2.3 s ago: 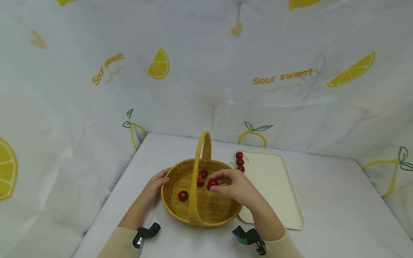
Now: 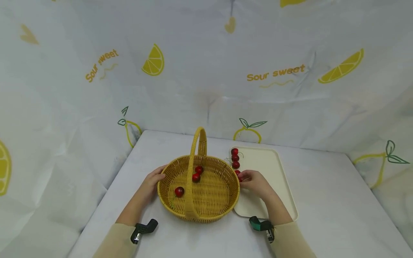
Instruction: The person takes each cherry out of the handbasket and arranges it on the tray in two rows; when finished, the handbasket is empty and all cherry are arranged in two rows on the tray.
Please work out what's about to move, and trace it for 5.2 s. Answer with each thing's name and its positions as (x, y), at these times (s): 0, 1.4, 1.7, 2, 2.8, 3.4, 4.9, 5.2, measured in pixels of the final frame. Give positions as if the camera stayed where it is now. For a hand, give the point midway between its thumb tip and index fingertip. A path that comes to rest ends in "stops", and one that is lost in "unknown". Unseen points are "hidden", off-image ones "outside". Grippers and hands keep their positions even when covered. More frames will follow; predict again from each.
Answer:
red cherry: (196, 178) (196, 178) (196, 178) (196, 178) (196, 178) (195, 173) (209, 169) (218, 171)
right hand: (243, 182) (245, 164) (234, 158) (220, 155) (197, 168) (196, 180) (213, 171) (224, 171)

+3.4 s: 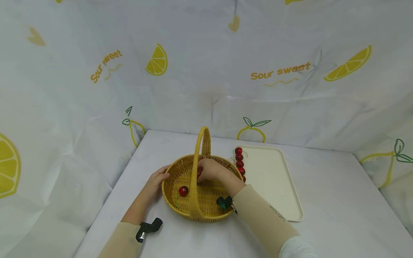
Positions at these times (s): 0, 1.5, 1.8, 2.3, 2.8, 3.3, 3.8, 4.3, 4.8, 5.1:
red cherry: (199, 173) (213, 169) (222, 170) (243, 169) (250, 175) (246, 190) (245, 193) (246, 186) stops
right hand: (200, 179) (218, 171) (228, 171) (248, 171) (255, 176) (252, 185) (251, 193) (251, 190) (256, 177) (251, 165)

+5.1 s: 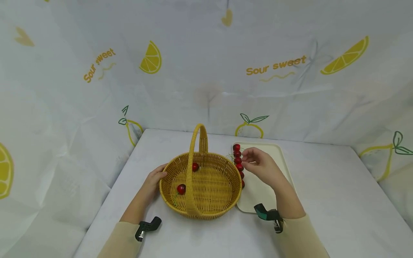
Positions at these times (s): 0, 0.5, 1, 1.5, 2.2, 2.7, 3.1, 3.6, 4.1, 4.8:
red cherry: (195, 167) (195, 167) (195, 167) (195, 168) (196, 170) (200, 166) (211, 166) (238, 171) (252, 173) (249, 190)
right hand: (248, 161) (225, 154) (204, 156) (194, 168) (198, 176) (202, 168) (214, 168) (240, 173) (255, 173) (252, 192)

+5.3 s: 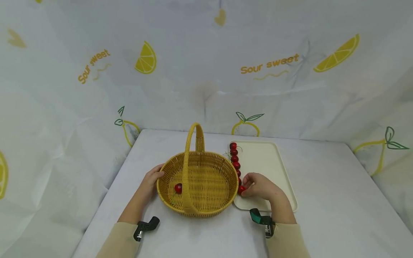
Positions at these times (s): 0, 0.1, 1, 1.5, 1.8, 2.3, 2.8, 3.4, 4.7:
red cherry: (179, 188) (179, 188) (179, 188) (179, 188) (179, 188) (179, 188) (178, 188) (179, 188) (221, 170)
right hand: (248, 192) (248, 193) (253, 166) (228, 153) (205, 154) (180, 174) (181, 189) (183, 190) (225, 173)

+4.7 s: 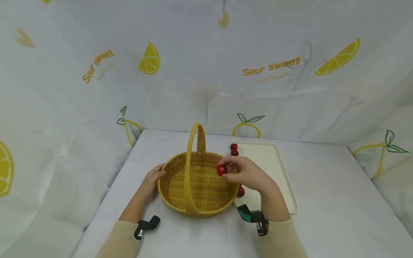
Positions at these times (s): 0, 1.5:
red cherry: (222, 170) (241, 202)
right hand: (226, 173) (246, 205)

